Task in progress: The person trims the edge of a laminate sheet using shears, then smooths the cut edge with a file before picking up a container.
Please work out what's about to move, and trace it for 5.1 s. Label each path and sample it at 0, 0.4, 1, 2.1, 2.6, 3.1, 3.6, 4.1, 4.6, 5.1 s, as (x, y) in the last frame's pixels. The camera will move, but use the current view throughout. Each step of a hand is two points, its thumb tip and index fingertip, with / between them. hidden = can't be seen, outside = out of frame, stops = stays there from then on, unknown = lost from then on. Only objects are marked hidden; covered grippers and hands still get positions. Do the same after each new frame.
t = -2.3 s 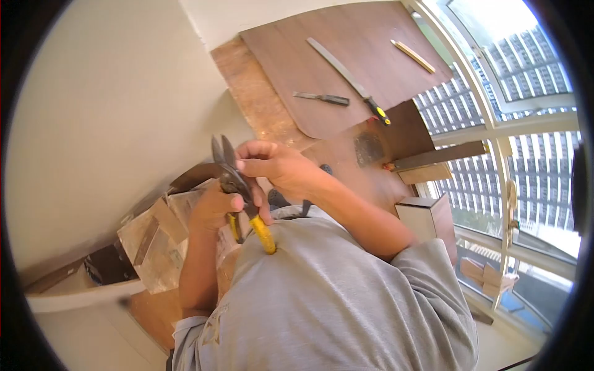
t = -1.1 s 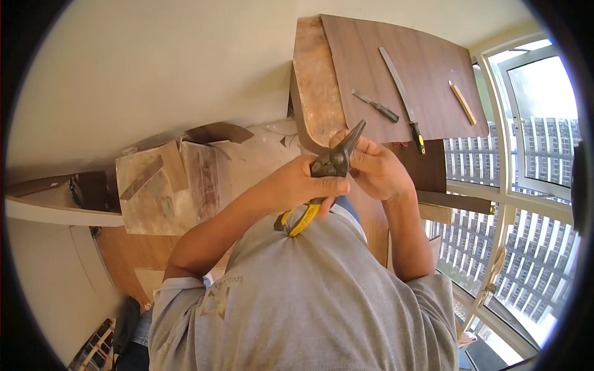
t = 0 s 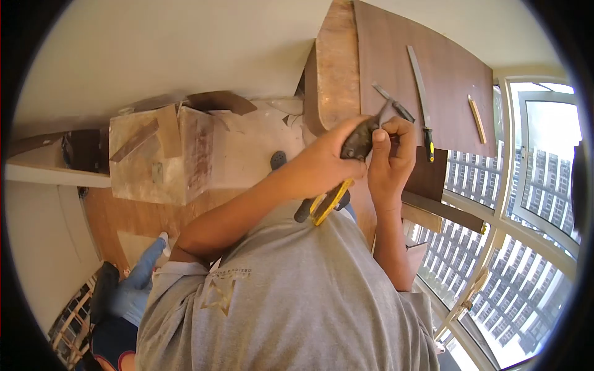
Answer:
yellow-handled tin snips: (351, 158) (325, 141) (337, 155) (354, 161) (351, 163) (351, 162) (348, 161) (342, 161) stops
left hand: (362, 167)/(369, 120) (335, 135)/(338, 112) (316, 133)/(323, 131) (325, 136)/(323, 131) (324, 136)/(321, 133) (326, 135)/(323, 132) (321, 131)/(318, 129) (322, 131)/(320, 129) (316, 131)/(316, 127) (317, 128)/(316, 127)
right hand: (377, 130)/(382, 125) (331, 174)/(311, 170) (352, 178)/(332, 175) (366, 178)/(354, 179) (362, 182)/(353, 180) (366, 181)/(348, 175) (359, 180)/(344, 177) (353, 182)/(349, 175) (353, 182)/(338, 175) (345, 177)/(339, 176)

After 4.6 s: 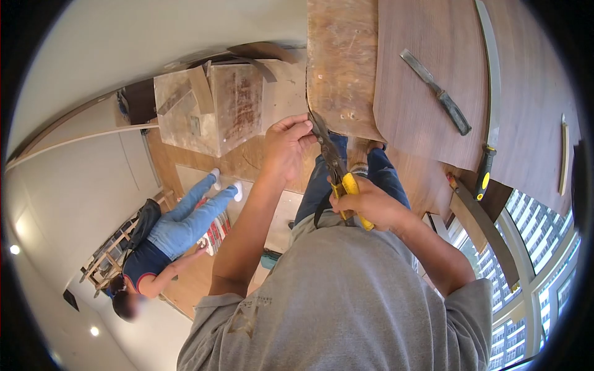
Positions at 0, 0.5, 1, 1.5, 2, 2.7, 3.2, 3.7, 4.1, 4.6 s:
yellow-handled tin snips: (336, 165) (333, 165) (332, 165) (327, 161) (323, 159) (325, 158) (327, 162) (320, 157) stops
left hand: (307, 120)/(309, 114) (307, 116)/(309, 113) (309, 118)/(312, 113) (305, 109)/(307, 107) (307, 109)/(308, 107) (307, 109)/(309, 106) (306, 109)/(309, 104) (304, 102)/(305, 99) stops
right hand: (333, 202)/(328, 181) (324, 193)/(326, 185) (327, 203)/(324, 181) (314, 189)/(317, 176) (315, 186)/(319, 171) (318, 185)/(321, 173) (320, 196)/(323, 179) (306, 177)/(311, 174) (305, 177)/(309, 172) (301, 178)/(307, 170)

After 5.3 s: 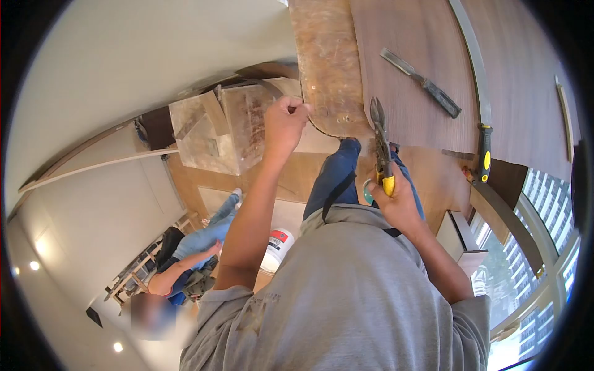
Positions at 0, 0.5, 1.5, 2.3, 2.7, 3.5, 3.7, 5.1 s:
yellow-handled tin snips: (383, 155) (372, 160) (315, 160) (319, 155) (317, 155) (332, 156) (309, 154) (304, 146)
left hand: (307, 99)/(306, 105) (285, 106)/(286, 108) (306, 117)/(311, 118) (307, 116)/(309, 118) (306, 115)/(310, 118) (274, 96)/(286, 102) (302, 132)/(313, 132) (298, 93)/(300, 91)
right hand: (371, 182)/(376, 175) (367, 191)/(371, 176) (303, 183)/(306, 165) (308, 182)/(316, 169) (310, 183)/(316, 168) (326, 179)/(336, 166) (312, 180)/(316, 167) (293, 157)/(292, 159)

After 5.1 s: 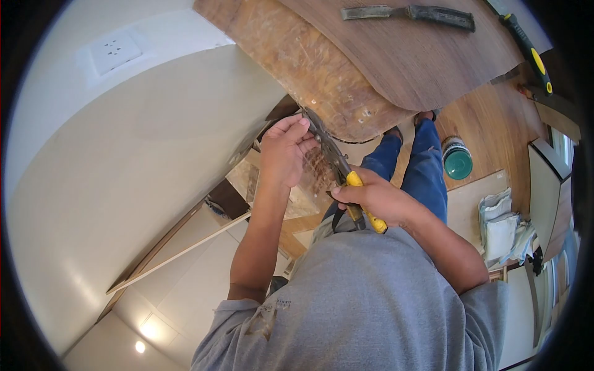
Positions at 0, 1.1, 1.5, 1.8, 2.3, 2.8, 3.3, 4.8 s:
yellow-handled tin snips: (342, 169) (339, 161) (337, 166) (337, 159) (335, 157) (333, 154) (384, 185) (436, 211)
left hand: (304, 117)/(306, 113) (300, 114)/(302, 110) (300, 119)/(302, 113) (300, 112)/(302, 106) (299, 112)/(302, 105) (297, 112)/(300, 106) (306, 103)/(306, 104) (358, 137)/(349, 140)
right hand: (334, 188)/(338, 188) (337, 190)/(339, 173) (340, 195)/(341, 183) (335, 182)/(338, 177) (329, 179)/(332, 175) (337, 183)/(339, 169) (390, 210)/(389, 169) (418, 229)/(426, 198)

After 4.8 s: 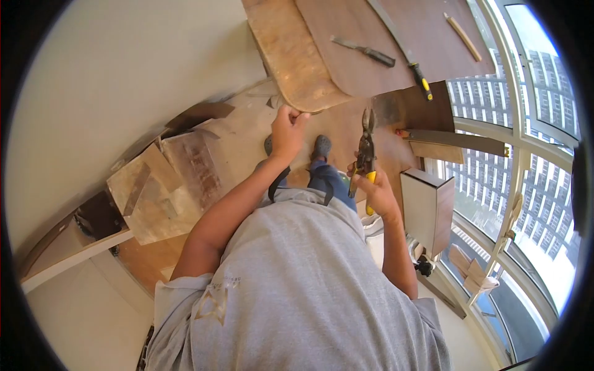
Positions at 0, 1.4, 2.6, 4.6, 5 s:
yellow-handled tin snips: (366, 158) (420, 30) stops
long flat file with black and yellow handle: (397, 39) (397, 39) (397, 39) (401, 29) (366, 99)
left hand: (307, 111)/(296, 115) (282, 125)/(288, 119) (311, 112)/(310, 103) (297, 106)/(302, 105) (279, 94)/(302, 103)
right hand: (353, 175)/(353, 157) (431, 29)/(438, 23) (385, 50)/(389, 39) (406, 47)/(410, 41) (375, 131)/(378, 118)

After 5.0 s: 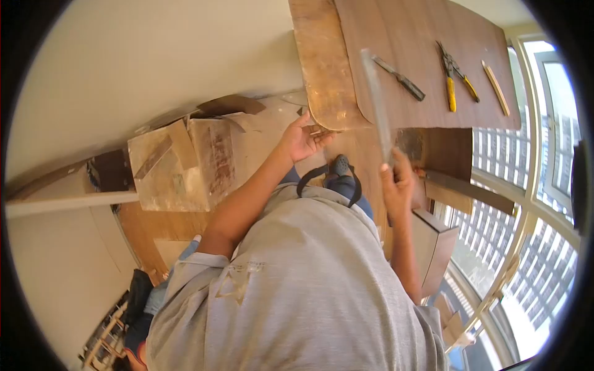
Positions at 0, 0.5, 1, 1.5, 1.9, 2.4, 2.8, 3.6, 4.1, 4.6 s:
long flat file with black and yellow handle: (382, 130) (358, 188) (349, 184) (329, 167) (289, 112) (291, 107) (292, 102) (292, 106) (288, 104) (300, 96)
left hand: (307, 107)/(326, 120) (311, 110)/(322, 123) (300, 99)/(309, 110) (296, 89)/(299, 89) (297, 73)/(295, 70) (309, 75)/(305, 55) (310, 78)/(315, 56) (308, 81)/(313, 58) (307, 78)/(313, 56) (317, 69)/(322, 48)
right hand: (384, 161)/(390, 150) (349, 205)/(366, 196) (344, 205)/(356, 191) (322, 191)/(337, 179) (280, 137)/(295, 126) (283, 135)/(285, 133) (283, 130)/(287, 128) (285, 135)/(289, 132) (281, 131)/(285, 128) (293, 122)/(298, 120)

